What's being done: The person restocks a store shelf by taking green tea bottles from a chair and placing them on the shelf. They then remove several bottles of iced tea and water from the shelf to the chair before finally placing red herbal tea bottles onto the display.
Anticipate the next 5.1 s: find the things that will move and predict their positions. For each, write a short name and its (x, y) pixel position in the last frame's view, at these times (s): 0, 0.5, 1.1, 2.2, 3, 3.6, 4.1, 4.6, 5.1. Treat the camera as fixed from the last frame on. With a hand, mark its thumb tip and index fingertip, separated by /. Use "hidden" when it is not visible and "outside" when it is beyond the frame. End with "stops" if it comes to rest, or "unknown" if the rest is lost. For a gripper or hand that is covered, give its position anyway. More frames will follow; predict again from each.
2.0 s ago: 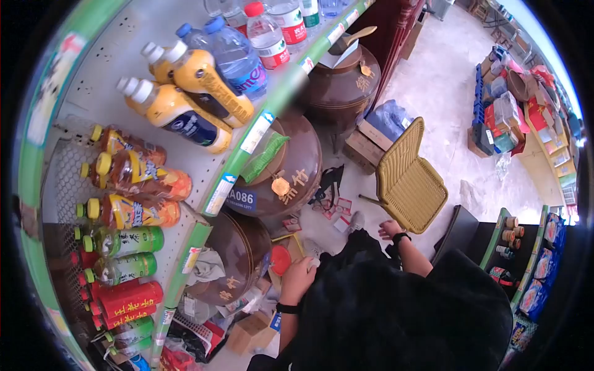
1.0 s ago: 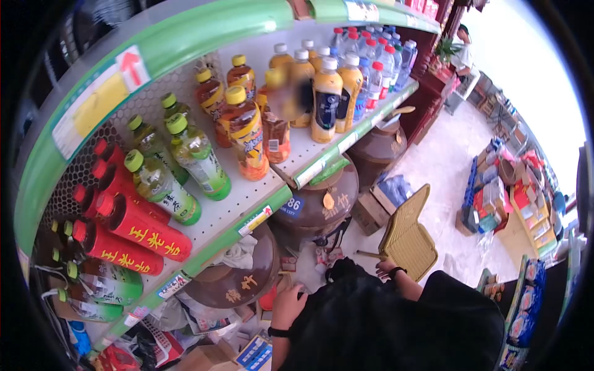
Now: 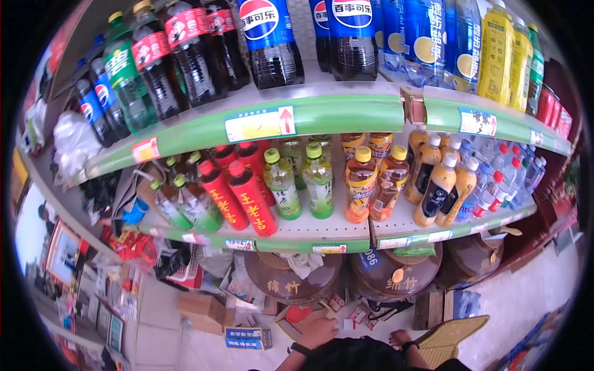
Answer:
red herbal tea bottle: (252, 199) (252, 199) (252, 199) (255, 216) (306, 339) outside outside outside outside
left hand: (339, 330)/(335, 324) (352, 354)/(349, 348) (324, 312)/(322, 298) (265, 237)/(246, 219) (301, 339)/(310, 325) outside outside outside outside
right hand: (391, 333)/(389, 334) (386, 356)/(385, 358) (382, 330)/(378, 329) (255, 238)/(265, 214) (289, 345)/(298, 330) outside outside outside outside

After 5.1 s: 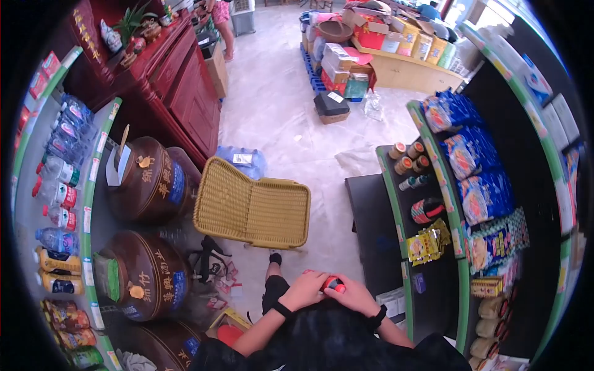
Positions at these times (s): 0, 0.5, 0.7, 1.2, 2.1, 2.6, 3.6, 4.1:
red herbal tea bottle: (329, 283) (288, 228) (281, 212) stops
left hand: (326, 292)/(331, 275) (290, 238)/(293, 226) (283, 224)/(285, 212) (285, 216)/(283, 205) (258, 269)/(257, 268) (280, 304)/(278, 303) outside outside
right hand: (326, 291)/(332, 277) (284, 232)/(291, 223) (277, 219)/(284, 210) (279, 207)/(283, 203) (334, 235)/(334, 236) (344, 259)/(344, 259) (275, 308)/(275, 308) (251, 331)/(251, 328)

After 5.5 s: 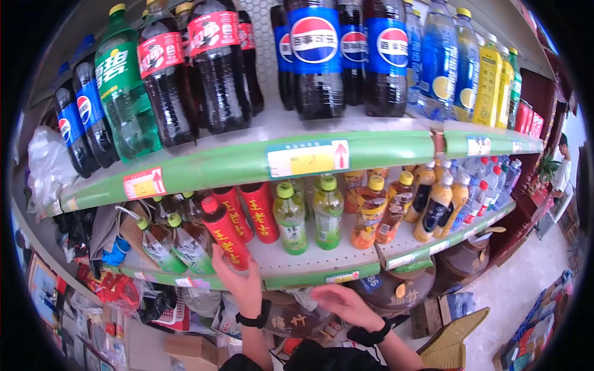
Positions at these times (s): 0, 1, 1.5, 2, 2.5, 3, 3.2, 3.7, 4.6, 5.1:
red herbal tea bottle: (226, 234) (311, 297) outside outside outside outside outside outside outside outside
left hand: (248, 260)/(216, 247) (314, 302)/(307, 285) outside/(432, 367) outside outside outside outside outside outside outside
right hand: (322, 304)/(316, 290) (324, 321)/(319, 296) outside outside outside outside outside outside outside outside

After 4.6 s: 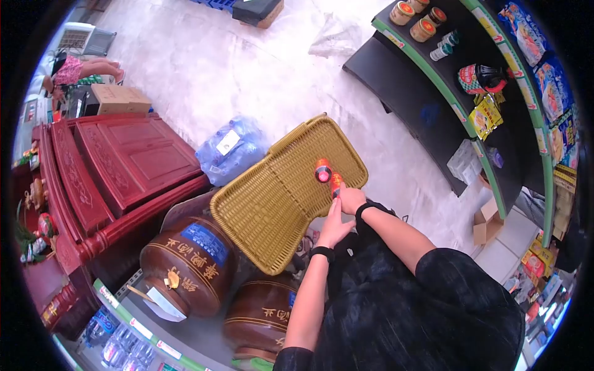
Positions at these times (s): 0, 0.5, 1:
left hand: (353, 222)/(336, 197) (350, 224)/(334, 203) (324, 271)/(315, 264)

